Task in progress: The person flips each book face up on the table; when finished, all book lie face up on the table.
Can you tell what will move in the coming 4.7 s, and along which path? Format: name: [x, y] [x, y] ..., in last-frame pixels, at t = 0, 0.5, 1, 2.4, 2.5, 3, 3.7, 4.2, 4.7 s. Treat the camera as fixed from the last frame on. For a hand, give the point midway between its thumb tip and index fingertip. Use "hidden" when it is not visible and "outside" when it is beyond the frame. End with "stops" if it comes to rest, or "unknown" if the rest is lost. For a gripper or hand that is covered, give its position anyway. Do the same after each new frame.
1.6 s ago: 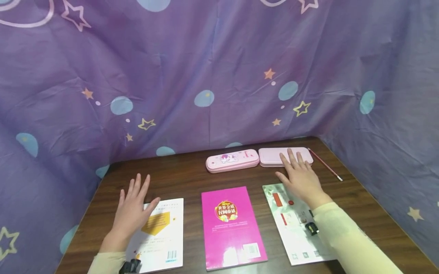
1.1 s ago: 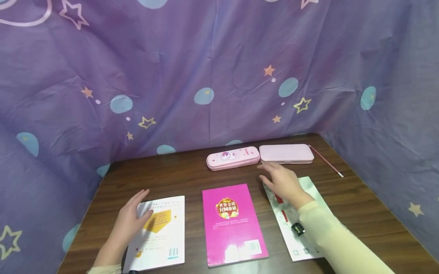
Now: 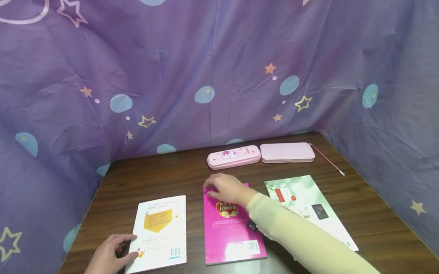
white picture book with orange bear: [158, 231] [158, 231] [158, 231] [156, 226] [156, 225] [152, 218] [146, 205] [142, 203] [146, 201]
left hand: [148, 243] [146, 252] [142, 257] [143, 255] [142, 255] [132, 249] [117, 231] [114, 229] [118, 228]
right hand: [212, 189] [197, 196] [192, 201] [189, 195] [189, 195] [188, 190] [188, 180] [187, 173] [186, 169]

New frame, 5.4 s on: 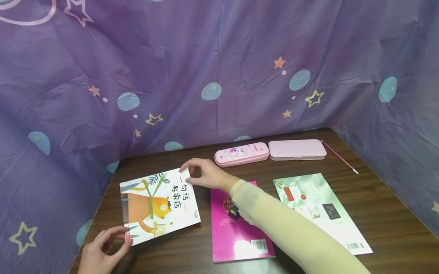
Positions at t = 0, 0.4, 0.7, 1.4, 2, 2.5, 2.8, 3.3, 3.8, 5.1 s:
white picture book with orange bear: [158, 205] [162, 208] [168, 213] [170, 225] stops
left hand: [138, 232] [151, 239] [161, 246] [170, 257] [159, 241] [144, 223] [145, 222] [147, 223] [147, 231] [159, 246]
right hand: [191, 174] [191, 178] [189, 181] [184, 191] [192, 194] [199, 199] [204, 207] [208, 212] [207, 208] [206, 196]

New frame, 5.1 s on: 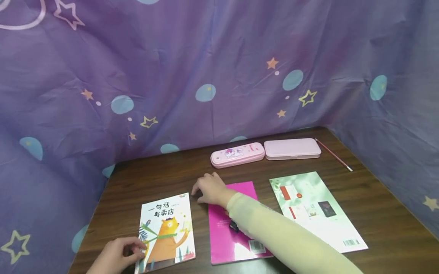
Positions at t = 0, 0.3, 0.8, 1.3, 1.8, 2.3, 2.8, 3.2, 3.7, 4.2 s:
magenta fairy tale book: [237, 220] [237, 220] [237, 220] [237, 220] [236, 220] [236, 219] [232, 213] [231, 205] [230, 204] [231, 198]
left hand: [156, 250] [186, 239] [220, 247] [224, 248] [224, 249] [222, 253] [215, 241] [212, 235] [210, 234] [207, 226]
right hand: [203, 197] [218, 192] [248, 186] [256, 189] [254, 188] [255, 185] [259, 183] [260, 173] [262, 166] [264, 163]

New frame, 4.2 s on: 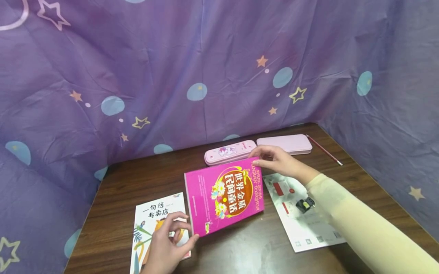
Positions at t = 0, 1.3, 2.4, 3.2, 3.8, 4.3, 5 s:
magenta fairy tale book: [224, 196] [229, 209] [233, 212] [231, 213] stops
left hand: [201, 224] [218, 242] [204, 214] [205, 220] [209, 234] [214, 240] [262, 228]
right hand: [256, 160] [244, 175] [263, 198] [265, 196] [255, 184] [250, 180] [289, 173]

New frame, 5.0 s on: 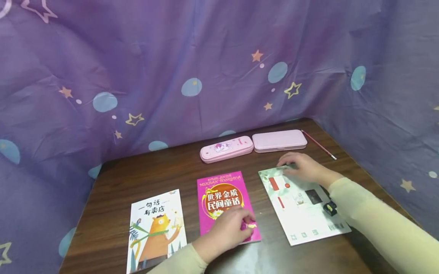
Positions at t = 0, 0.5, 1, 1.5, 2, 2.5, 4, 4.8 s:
white and pale green magazine: [302, 201] [302, 201] [302, 201] [305, 203] [301, 201] [296, 192] [300, 185] [297, 197]
left hand: [258, 223] [290, 230] [291, 230] [289, 228] [288, 230] [277, 220] [274, 209] [298, 233]
right hand: [285, 168] [305, 165] [308, 167] [310, 168] [314, 167] [318, 163] [317, 157] [298, 164]

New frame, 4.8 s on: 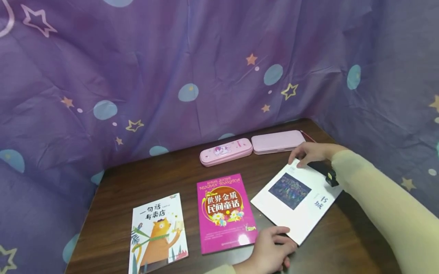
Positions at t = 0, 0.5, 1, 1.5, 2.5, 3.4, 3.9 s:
left hand: [298, 233] [298, 233] [269, 207] [266, 206] [282, 226] [263, 210] [177, 183]
right hand: [297, 165] [291, 166] [313, 178] [330, 184] [314, 172] [299, 162] [287, 153]

